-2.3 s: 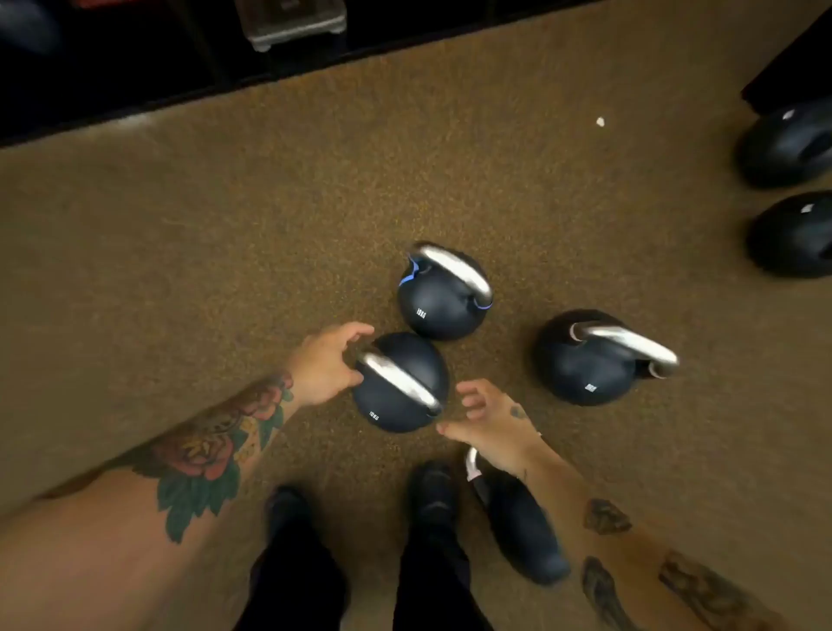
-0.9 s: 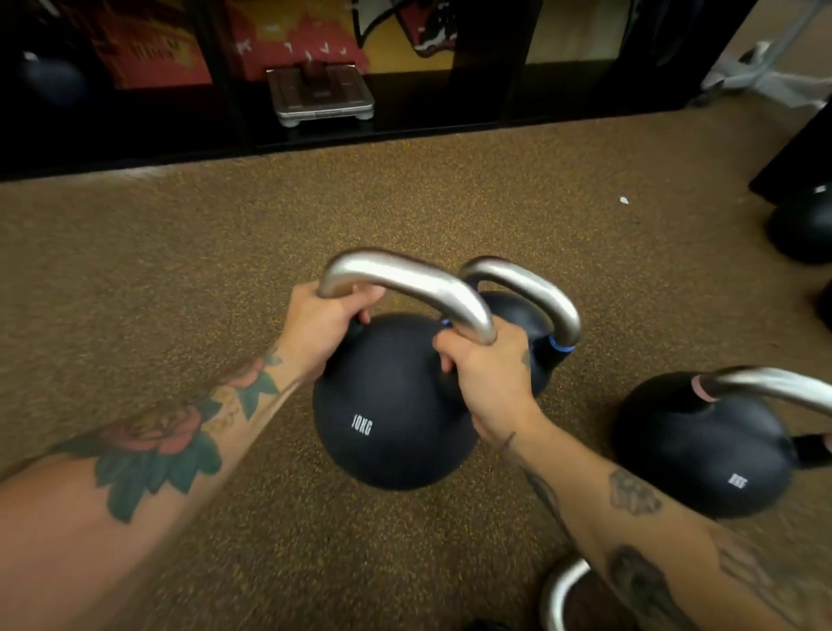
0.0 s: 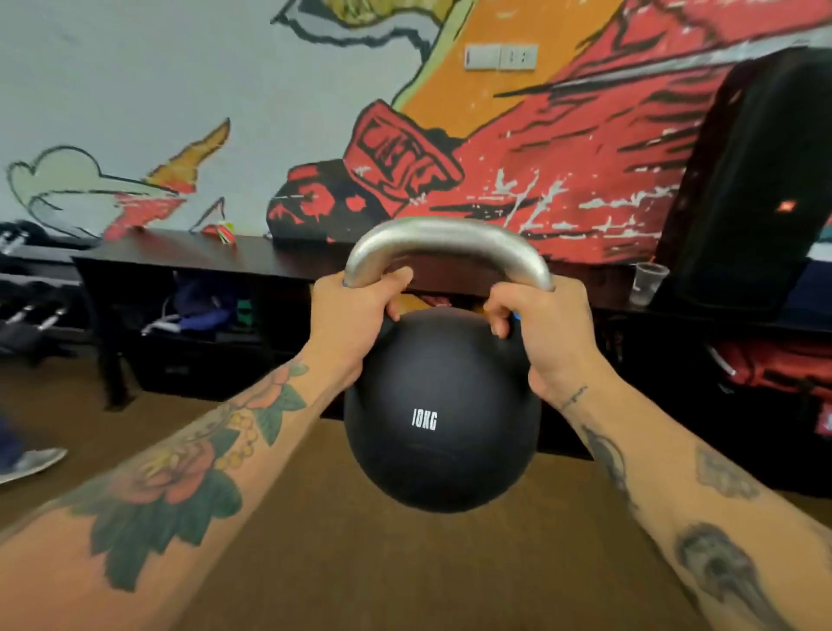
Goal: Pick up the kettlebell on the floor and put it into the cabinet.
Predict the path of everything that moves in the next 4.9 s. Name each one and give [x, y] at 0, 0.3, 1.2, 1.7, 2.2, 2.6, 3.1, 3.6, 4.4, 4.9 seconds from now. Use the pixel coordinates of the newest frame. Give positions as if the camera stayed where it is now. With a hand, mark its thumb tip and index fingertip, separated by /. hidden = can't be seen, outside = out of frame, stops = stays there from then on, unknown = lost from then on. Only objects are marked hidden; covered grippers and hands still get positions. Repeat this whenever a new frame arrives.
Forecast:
black 10 kg kettlebell with blue bands: [442, 377] [364, 303] [316, 305] [314, 326] [315, 325] [317, 318] [316, 316] [316, 301] stops
left hand: [408, 271]/[395, 303] [337, 227]/[322, 250] [311, 290]/[304, 298] [310, 307]/[305, 312] [312, 304]/[308, 308] [315, 296]/[311, 300] [311, 325]/[304, 313] [315, 303]/[304, 297] [316, 299]/[305, 292] [336, 305]/[339, 302]
right hand: [488, 304]/[499, 323] [393, 242]/[397, 251] [331, 293]/[329, 292] [326, 311]/[326, 313] [328, 309]/[328, 313] [330, 303]/[330, 306] [314, 337]/[340, 317] [316, 312]/[337, 300] [317, 305]/[336, 298] [344, 306]/[355, 302]

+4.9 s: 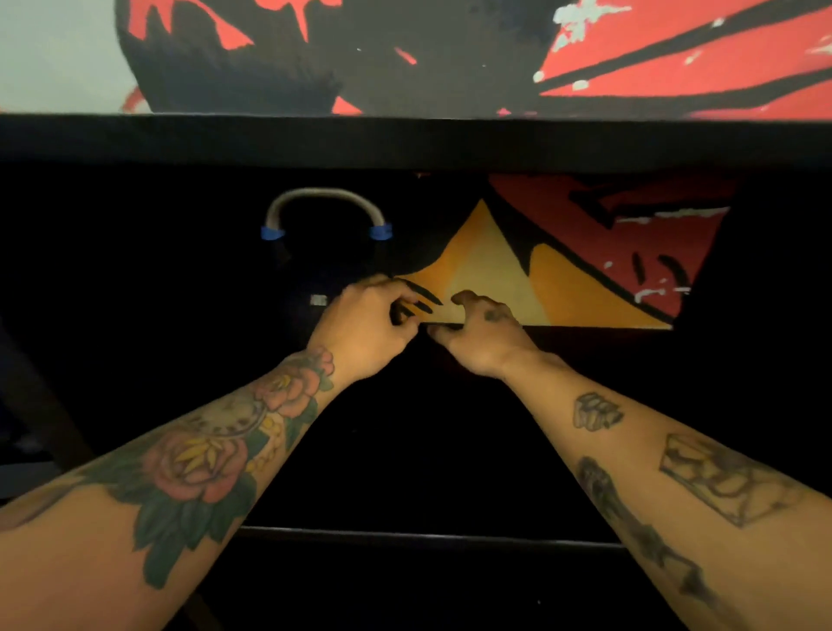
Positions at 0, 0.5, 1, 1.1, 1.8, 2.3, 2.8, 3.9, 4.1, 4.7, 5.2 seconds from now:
black 10 kg kettlebell with peeling blue band: hidden hidden hidden hidden hidden hidden hidden hidden [447, 618] [295, 458] [279, 395]
left hand: [414, 319]/[416, 303] [704, 474]/[677, 446] unknown
right hand: [429, 318]/[452, 301] [753, 463]/[763, 434] unknown

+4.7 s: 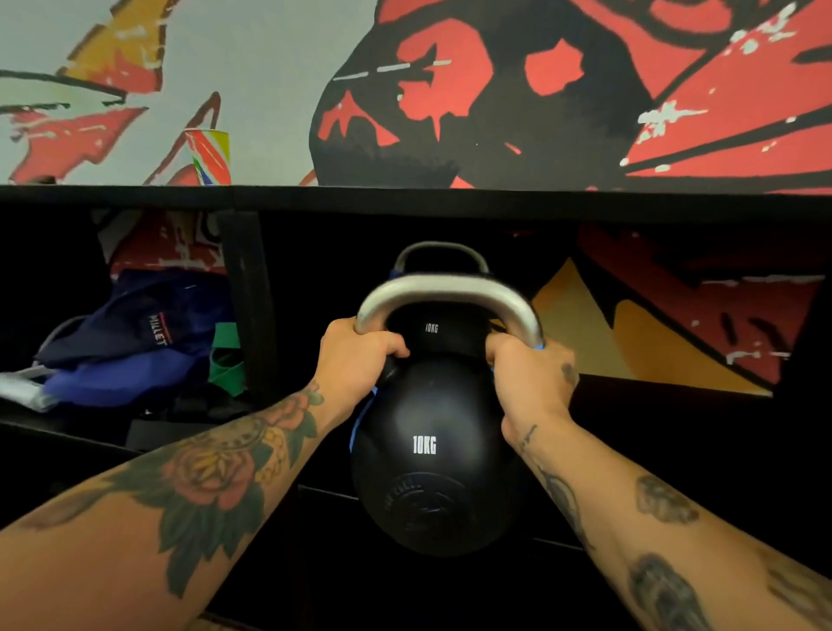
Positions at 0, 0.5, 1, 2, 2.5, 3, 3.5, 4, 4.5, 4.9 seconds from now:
black 10 kg kettlebell with peeling blue band: [438, 424] [414, 381] [403, 377] [440, 351] stops
left hand: [407, 349]/[394, 351] [394, 305]/[382, 315] [382, 294]/[363, 294] [671, 374]/[655, 374] outside unknown
right hand: [495, 343]/[499, 347] [460, 316]/[468, 325] [450, 309]/[454, 324] [697, 386]/[703, 404] unknown

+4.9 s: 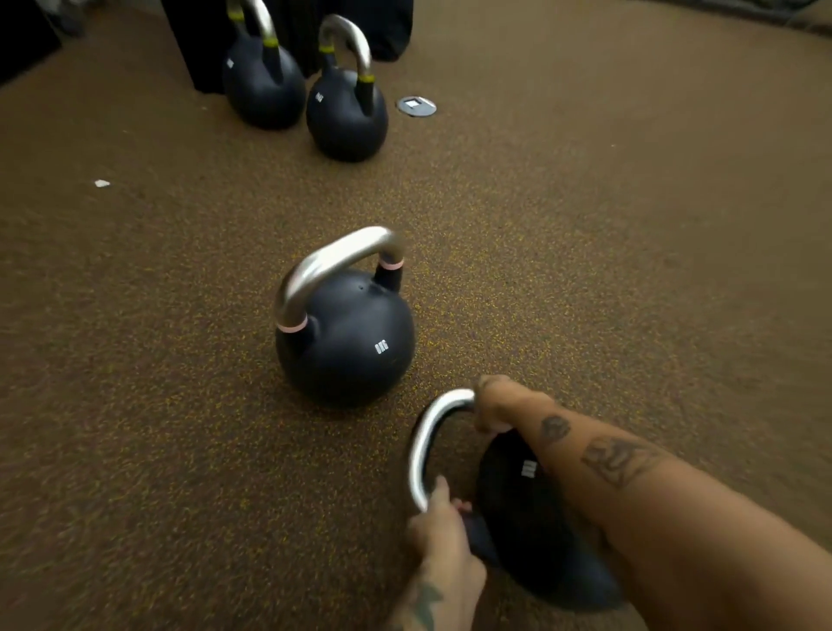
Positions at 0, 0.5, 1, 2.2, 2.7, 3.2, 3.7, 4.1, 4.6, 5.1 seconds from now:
black 8 kg kettlebell with pink bands: [526, 510] [609, 536] [602, 528] hidden hidden hidden hidden hidden hidden hidden
left hand: [448, 477]/[461, 500] [607, 419]/[591, 418] [580, 408]/[572, 427] unknown
right hand: [484, 420]/[482, 401] [662, 470]/[675, 467] [654, 439]/[656, 439] unknown

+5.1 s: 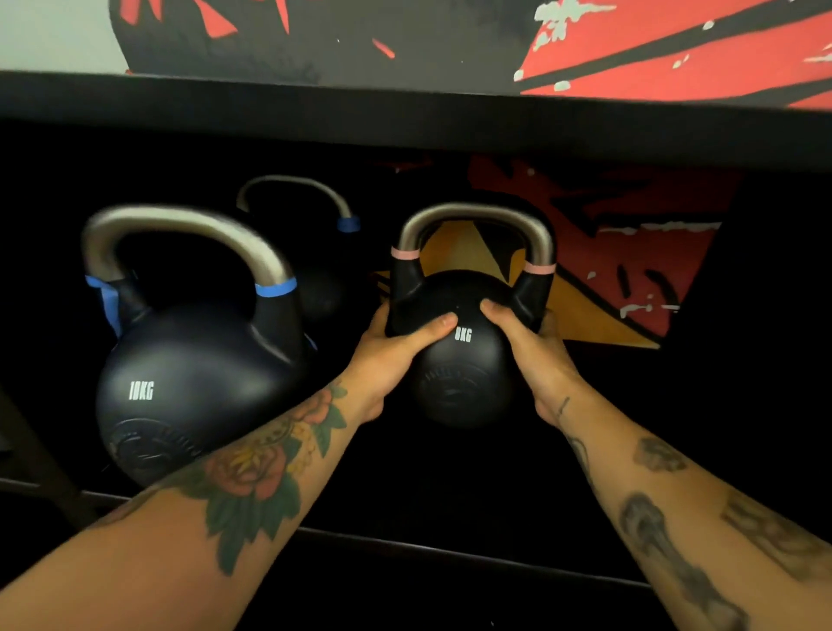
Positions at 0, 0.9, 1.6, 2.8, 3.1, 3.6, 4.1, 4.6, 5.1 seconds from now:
black 8 kg kettlebell with pink bands: [464, 325] [469, 294] [486, 300] stops
left hand: [459, 315]/[416, 289] [465, 282]/[430, 269] [622, 333]/[615, 312] unknown
right hand: [482, 299]/[512, 299] [482, 269]/[498, 280] [609, 324]/[625, 324] unknown

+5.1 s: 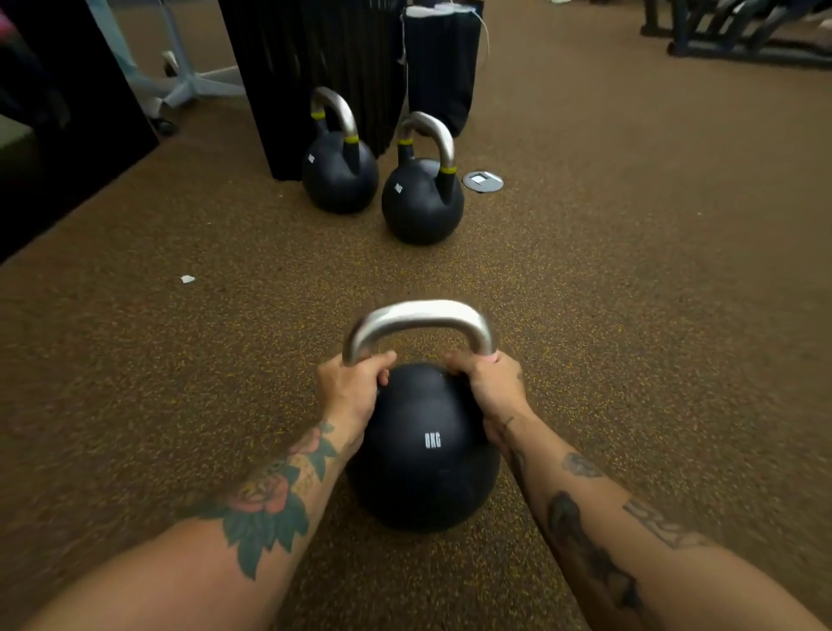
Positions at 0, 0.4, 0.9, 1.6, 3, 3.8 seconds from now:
black 8 kg kettlebell with pink bands: [422, 427] [400, 380] hidden hidden hidden hidden
left hand: [395, 353]/[387, 370] [352, 290]/[342, 307] unknown
right hand: [443, 358]/[454, 360] [446, 291]/[451, 292] unknown

